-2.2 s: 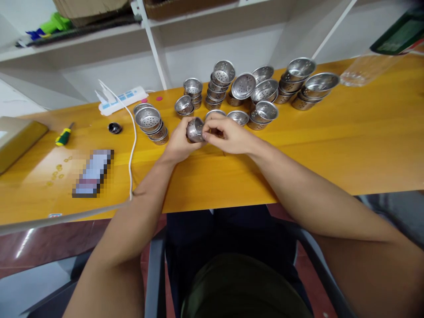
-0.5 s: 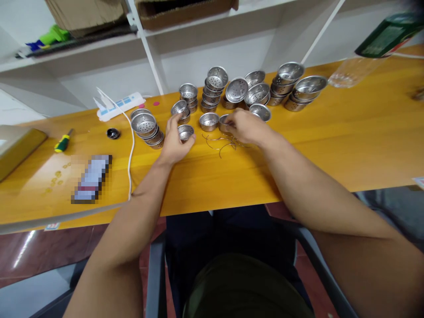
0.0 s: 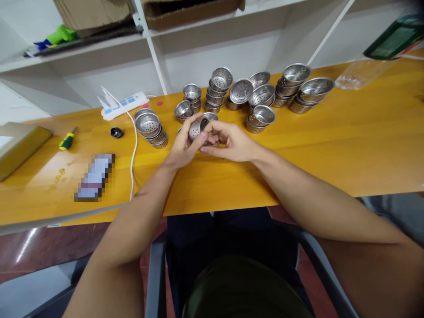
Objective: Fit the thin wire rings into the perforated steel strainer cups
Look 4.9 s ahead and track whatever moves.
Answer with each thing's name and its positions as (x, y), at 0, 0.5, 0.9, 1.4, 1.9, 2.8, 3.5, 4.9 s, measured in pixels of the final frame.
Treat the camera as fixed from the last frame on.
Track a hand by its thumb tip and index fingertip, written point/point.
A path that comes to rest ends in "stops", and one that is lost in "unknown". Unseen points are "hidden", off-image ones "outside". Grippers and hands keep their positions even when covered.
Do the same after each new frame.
perforated steel strainer cup: (198, 129) (198, 128) (198, 128) (196, 127) (186, 129) hidden hidden (185, 133)
perforated steel strainer cup: (211, 117) (211, 117) (211, 117) (211, 117) (211, 117) (202, 131) (195, 123) (188, 123)
perforated steel strainer cup: (263, 116) (263, 116) (263, 116) (263, 116) (263, 116) (263, 116) (263, 116) (254, 109)
perforated steel strainer cup: (256, 126) (256, 126) (256, 126) (256, 126) (256, 126) hidden hidden (248, 122)
left hand: (204, 134)/(202, 115) (206, 137)/(200, 119) (191, 124)/(194, 122) (206, 139)/(190, 112) (193, 137)/(181, 121) (208, 147)/(200, 118) (199, 138)/(190, 112) (201, 134)/(179, 106)
right hand: (197, 152)/(208, 142) (207, 128)/(216, 135) (225, 100)/(230, 123) (209, 128)/(210, 120) (210, 130)/(206, 121) (208, 141)/(212, 139) (210, 121)/(209, 127) (243, 120)/(253, 120)

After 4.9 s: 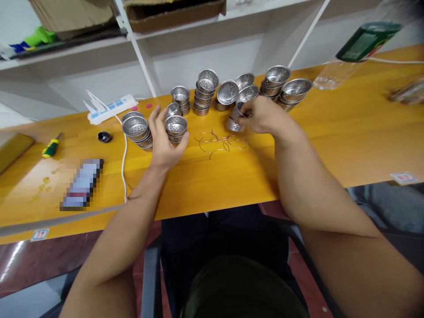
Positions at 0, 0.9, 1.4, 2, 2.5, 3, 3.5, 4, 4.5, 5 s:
perforated steel strainer cup: (241, 110) (201, 123) (190, 133) (193, 138) (189, 129) (174, 117) stops
perforated steel strainer cup: (235, 124) (177, 170) (177, 170) (177, 170) (177, 170) (177, 170) (177, 170) (177, 170) (197, 127) (186, 139)
thin wire ring: hidden hidden hidden (199, 133) (203, 130) (202, 142) hidden hidden hidden hidden
left hand: (191, 136)/(168, 109) (201, 149)/(192, 116) (198, 153)/(188, 119) (201, 152)/(193, 127) (199, 146)/(181, 117) (182, 132)/(162, 112) (184, 130)/(169, 117) (184, 134)/(162, 111) (163, 144)/(161, 112) (197, 148)/(186, 122)
right hand: (232, 121)/(240, 121) (200, 138)/(194, 130) (198, 151)/(195, 145) (187, 130)/(205, 142) (197, 120)/(213, 132) (208, 144)/(211, 142) (189, 141)/(179, 119) (184, 148)/(174, 136) (195, 139)/(182, 122) (191, 152)/(176, 139)

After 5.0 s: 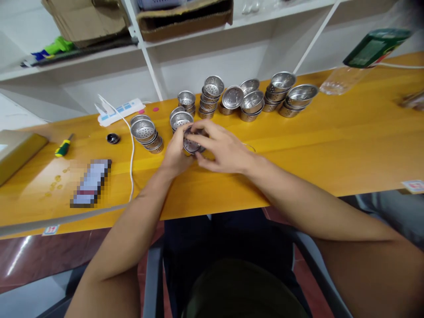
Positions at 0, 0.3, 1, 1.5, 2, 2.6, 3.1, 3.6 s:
perforated steel strainer cup: (192, 141) (193, 140) (192, 138) (186, 129) (205, 132) (189, 108) (182, 119) (198, 111)
left hand: (202, 151)/(193, 125) (199, 150)/(195, 126) (204, 151)/(188, 123) (202, 147)/(176, 117) (205, 154)/(187, 121) (193, 138)/(179, 123) (191, 138)/(180, 123) (200, 147)/(181, 120)
right hand: (196, 155)/(182, 141) (194, 153)/(194, 155) (220, 101)/(231, 118) (211, 133)/(212, 122) (203, 146)/(203, 122) (184, 129)/(186, 100) (179, 133)/(178, 111) (190, 133)/(197, 96)

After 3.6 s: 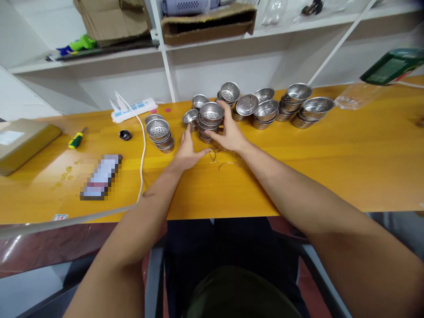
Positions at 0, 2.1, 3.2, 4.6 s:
stack of steel strainer cups: (153, 120) (196, 136) (198, 140) (204, 144)
perforated steel strainer cup: hidden (196, 133) (225, 112) (213, 140)
left hand: (209, 150)/(191, 122) (217, 176)/(202, 181) (212, 152)/(198, 128) (213, 155)/(205, 133)
right hand: (201, 135)/(211, 100) (202, 146)/(201, 146) (215, 134)/(220, 123) (207, 144)/(204, 140)

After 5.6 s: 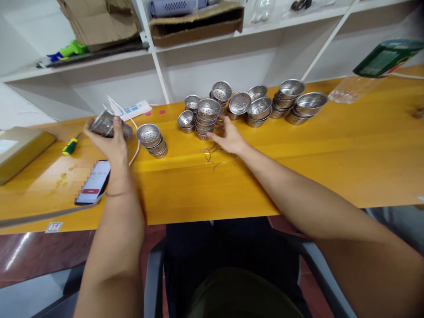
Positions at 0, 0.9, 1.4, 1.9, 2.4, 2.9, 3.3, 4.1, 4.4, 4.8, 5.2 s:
perforated steel strainer cup: (208, 110) (181, 119) (157, 113) stops
perforated steel strainer cup: (186, 119) (186, 119) (186, 119) (187, 118) (212, 124) (213, 132) (204, 136) (206, 132) (207, 130) (205, 140) (204, 137)
perforated steel strainer cup: (187, 128) hidden hidden (186, 128) (204, 135) (203, 142) (199, 146) (199, 143) (199, 143) (213, 122) hidden
right hand: (203, 134)/(213, 118) (186, 142)/(190, 133) (177, 127)/(174, 127) (193, 131)/(186, 131) (208, 138)/(211, 136) (203, 149)/(205, 148) (211, 148)/(211, 146) (228, 115)/(234, 127) (214, 139)/(212, 128) (212, 130)/(215, 131) (215, 130)/(208, 127)

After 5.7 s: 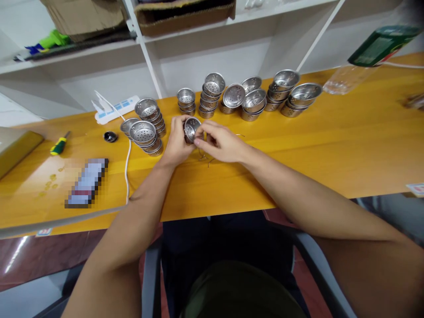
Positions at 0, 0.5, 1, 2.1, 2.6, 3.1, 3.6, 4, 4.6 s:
perforated steel strainer cup: (192, 130) (201, 131) (185, 117) (189, 126) (191, 127) (190, 127) (189, 125) stops
stack of steel strainer cups: (186, 100) (186, 100) (186, 100) hidden hidden (174, 96) (200, 116) (199, 131) (203, 137)
left hand: (204, 142)/(192, 120) (211, 143)/(195, 119) (194, 127)/(175, 110) (196, 140)/(179, 120) (195, 138)/(181, 118) (195, 138)/(179, 120) (213, 135)/(184, 100) (208, 146)/(201, 123) (212, 153)/(207, 128)
right hand: (193, 140)/(197, 141) (211, 108)/(214, 122) (212, 126)/(221, 131) unknown

